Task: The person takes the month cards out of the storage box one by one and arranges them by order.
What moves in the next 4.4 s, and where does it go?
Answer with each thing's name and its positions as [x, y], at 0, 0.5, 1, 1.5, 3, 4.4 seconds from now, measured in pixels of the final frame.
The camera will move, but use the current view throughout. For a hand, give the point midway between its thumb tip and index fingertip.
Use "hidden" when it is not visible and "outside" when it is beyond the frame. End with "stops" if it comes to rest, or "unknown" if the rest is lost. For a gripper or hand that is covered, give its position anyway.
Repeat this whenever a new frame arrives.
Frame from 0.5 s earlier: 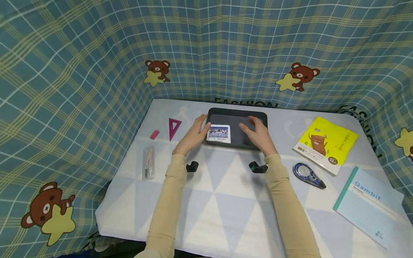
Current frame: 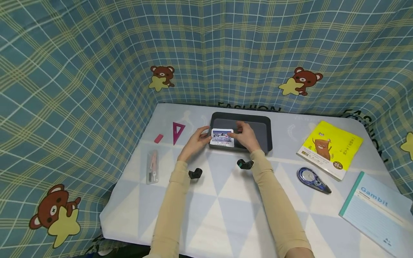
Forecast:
January card with snowy scene: [222, 138] [222, 138] [222, 136] [227, 132] [216, 164] [216, 164]
February card with trees: hidden hidden hidden [214, 135] [214, 135] [225, 133]
right hand: [231, 128] [227, 133] [228, 132] [235, 126] [227, 143] [232, 128]

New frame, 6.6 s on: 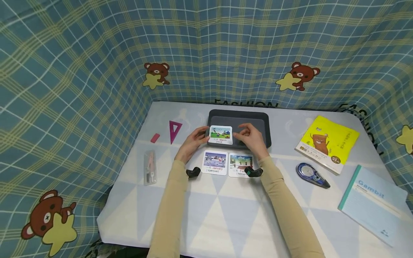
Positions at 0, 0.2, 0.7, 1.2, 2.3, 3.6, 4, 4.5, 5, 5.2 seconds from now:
March card with green field: [221, 135] [221, 135] [220, 134] [223, 131] [277, 168] hidden [271, 168] stops
April card with spring landscape: hidden hidden hidden [220, 136] [220, 136] [220, 136] [221, 134] [222, 131] [228, 130] [229, 146]
right hand: [235, 131] [230, 127] [227, 130] [229, 126] [283, 159] [240, 129] [226, 131] [227, 128] [235, 127] [236, 142]

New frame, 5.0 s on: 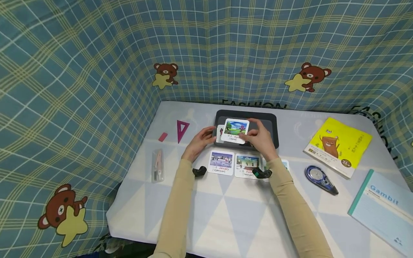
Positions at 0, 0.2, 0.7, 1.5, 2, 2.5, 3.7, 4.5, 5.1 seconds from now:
April card with spring landscape: [235, 130] [235, 146] [216, 187] stops
May card with cartoon figures: [221, 133] [221, 133] [221, 133] [221, 133] [221, 133] [228, 134] [241, 143] [249, 191] [248, 193]
right hand: [242, 127] [242, 142] [222, 182] [229, 169] [239, 129] [234, 129] [249, 137] [256, 186] [255, 188]

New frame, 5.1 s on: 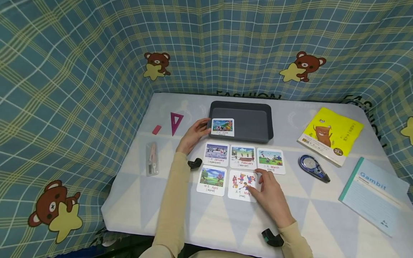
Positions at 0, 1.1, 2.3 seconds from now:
June card with colorful scene: [223, 127] [223, 128] [246, 135]
right hand: [250, 179] [229, 124] [254, 128]

